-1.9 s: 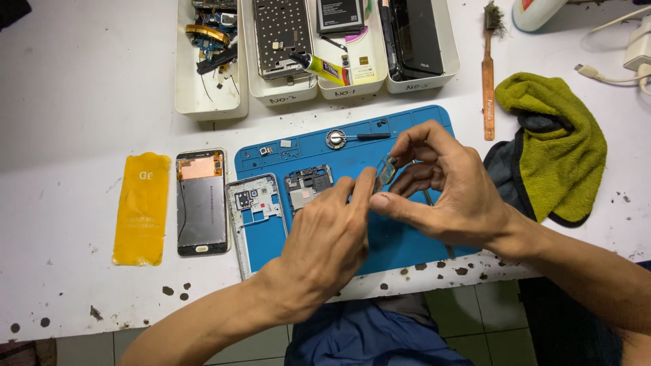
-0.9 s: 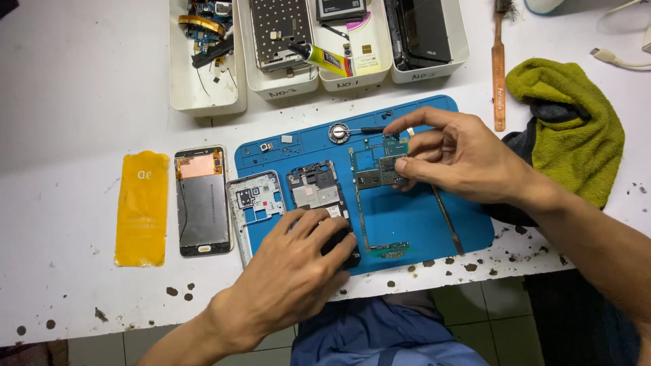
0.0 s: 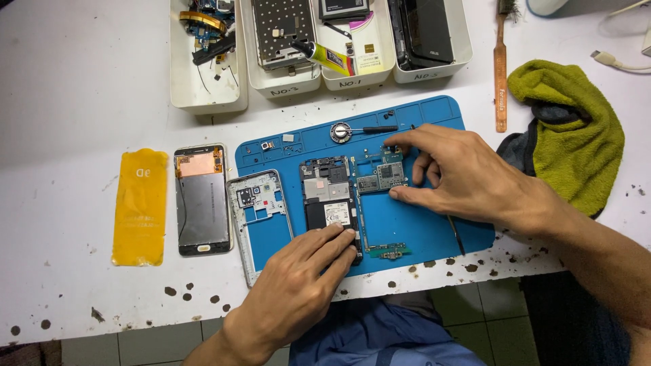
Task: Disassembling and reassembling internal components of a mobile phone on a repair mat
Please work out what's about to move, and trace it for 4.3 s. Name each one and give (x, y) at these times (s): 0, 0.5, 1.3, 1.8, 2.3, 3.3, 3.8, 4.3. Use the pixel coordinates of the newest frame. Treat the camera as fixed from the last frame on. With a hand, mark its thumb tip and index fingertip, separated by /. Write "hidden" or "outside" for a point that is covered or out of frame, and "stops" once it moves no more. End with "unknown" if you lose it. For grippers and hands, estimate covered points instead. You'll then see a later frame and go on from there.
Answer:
green phone motherboard: (380, 177) (380, 176) (378, 177) (396, 180) (391, 180) (377, 182) stops
thin brass pry tool: (452, 224) (452, 224) (452, 224) (452, 224) (452, 224) (452, 224) (446, 198) (456, 110)
left hand: (344, 266)/(355, 247) (344, 263)/(344, 255) (314, 263)/(307, 251) (277, 252)/(272, 246) (270, 260)/(263, 252) (279, 225)/(310, 211) (329, 222)/(332, 223) (336, 209)/(332, 193)
right hand: (395, 196)/(384, 144) (399, 199)/(387, 131) (400, 199)/(388, 127) (400, 196)/(398, 147) (384, 196)/(390, 157) (434, 224)/(482, 217) (439, 218)/(465, 227) (407, 158)/(406, 148)

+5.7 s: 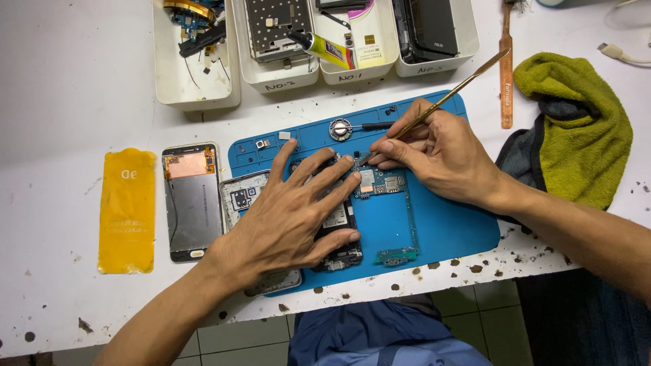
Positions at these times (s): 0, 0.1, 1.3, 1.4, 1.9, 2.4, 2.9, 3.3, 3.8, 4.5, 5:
thin brass pry tool: (439, 105) (437, 106) (460, 192) (460, 191) (447, 202) (453, 220) stops
tiny black phone component: (357, 155) (357, 155) (357, 155) (357, 155) (357, 155) (357, 155) (357, 155) (357, 155) (357, 155) (342, 165) (347, 190)
left hand: (359, 236)/(357, 176) (359, 235)/(358, 176) (240, 134)/(230, 129) (242, 133)/(234, 134) (291, 162)/(293, 137) (334, 158)/(340, 146) (297, 149)/(306, 132) (253, 159)/(256, 145) (241, 144)/(242, 129) (323, 182)/(333, 161) (343, 191)/(352, 190)
right hand: (381, 147)/(387, 140) (378, 146)/(386, 141) (462, 216)/(493, 217) (459, 212)/(497, 211) (438, 206)/(477, 203) (414, 154)/(411, 139) (409, 125)/(425, 122) (392, 117)/(399, 103) (365, 159)/(359, 140) (351, 161)/(349, 162) (356, 188)/(350, 187)

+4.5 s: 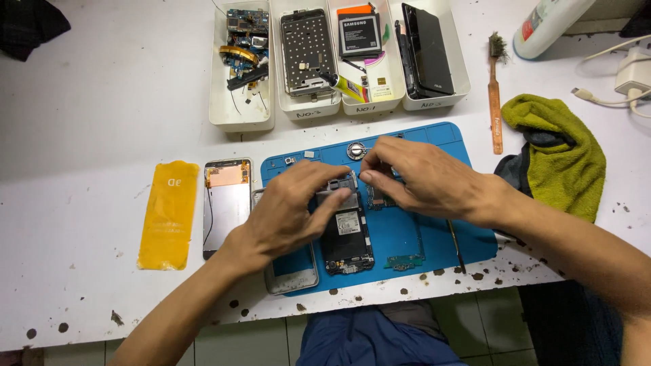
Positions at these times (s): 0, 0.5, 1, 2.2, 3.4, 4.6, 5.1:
tiny black phone component: (360, 176) (365, 194) (361, 191) (359, 192) (301, 153) (278, 158) (278, 159)
left hand: (345, 187)/(353, 171) (361, 194)/(369, 194) (353, 185)/(363, 192) (354, 193)/(356, 190) (297, 155)/(302, 151) (274, 160)/(276, 159) (273, 160)/(275, 158)
right hand: (368, 172)/(366, 174) (372, 193)/(367, 192) (370, 190)/(368, 194) (364, 194)/(368, 203) (389, 160)/(383, 147) (382, 162)/(378, 144) (383, 160)/(378, 143)

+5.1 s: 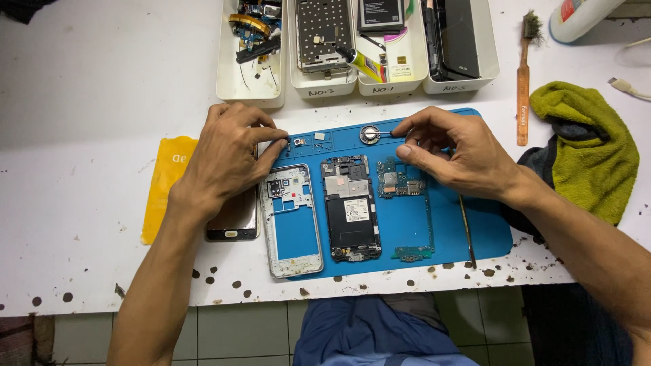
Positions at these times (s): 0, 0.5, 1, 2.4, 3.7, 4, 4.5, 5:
left hand: (282, 140)/(284, 139) (284, 137)/(286, 134) (296, 148)/(296, 140) (246, 104)/(248, 96) (319, 191)/(321, 150) (337, 206)/(338, 156) (336, 198)/(336, 153) (324, 182)/(325, 141)
right hand: (400, 145)/(394, 127) (400, 146)/(395, 127) (400, 146)/(396, 128) (455, 86)/(453, 69) (397, 184)/(390, 160) (407, 201)/(392, 149) (401, 194)/(387, 139) (457, 155)/(449, 104)

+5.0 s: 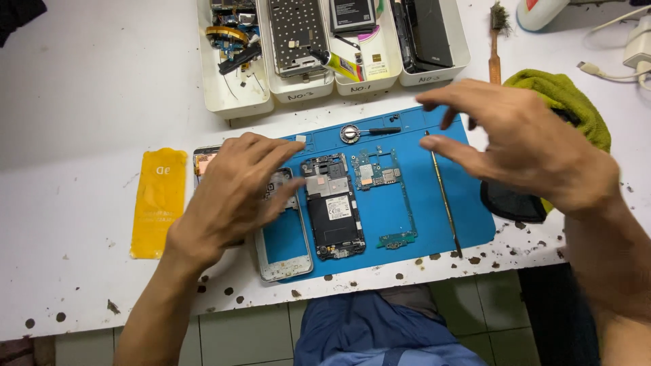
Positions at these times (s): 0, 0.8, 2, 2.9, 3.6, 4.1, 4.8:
thin brass pry tool: (444, 194) (444, 194) (444, 194) (444, 194) hidden hidden (488, 238)
phone display panel with copper patch: (204, 165) (216, 198) (322, 189) (305, 218) (308, 220) (285, 235) (287, 235)
white phone back cover: hidden hidden (362, 192) (473, 177) (446, 189) (437, 189) (437, 189)
left hand: (305, 184)/(303, 143) (236, 222)/(172, 187) (317, 221)/(297, 195) (304, 243)/(289, 207) (310, 248)/(293, 213) (287, 270)/(262, 237) (290, 270)/(267, 235)
right hand: (431, 148)/(419, 99) (490, 233)/(494, 210) (370, 224)/(368, 187) (501, 188)/(506, 165) (471, 191)/(476, 180) (448, 260)/(478, 231) (487, 245)/(482, 213)

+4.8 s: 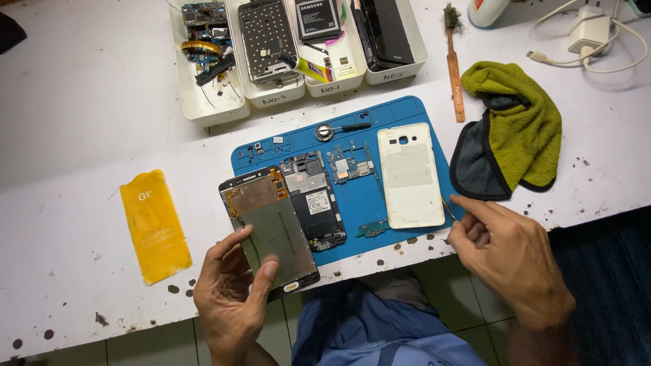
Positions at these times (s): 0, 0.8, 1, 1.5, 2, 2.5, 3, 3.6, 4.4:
thin brass pry tool: (449, 209) (452, 192) (448, 186) (440, 170) (432, 163) (440, 154) (438, 135) (438, 135) hidden
phone display panel with copper patch: (270, 231) (273, 231) (274, 231) (280, 230) (312, 234) (316, 232) (365, 216) (409, 207) (412, 179)
white phone back cover: (411, 176) (411, 176) (411, 176) (411, 176) (411, 176) (411, 176) (404, 174) (393, 144) (393, 144)
left hand: (273, 263)/(249, 231) (277, 263)/(252, 231) (278, 263)/(254, 230) (285, 262)/(261, 229) (311, 262)/(295, 229) (318, 264)/(300, 229) (367, 242)/(353, 208) (411, 232)/(399, 199) (286, 283)/(264, 255)
right hand: (460, 225)/(453, 196) (471, 229)/(443, 165) (467, 227)/(450, 167) (445, 180)/(445, 158) (445, 173)/(446, 156) (446, 163)/(451, 146) (423, 204)/(414, 185) (423, 274)/(394, 153) (433, 236)/(380, 128)

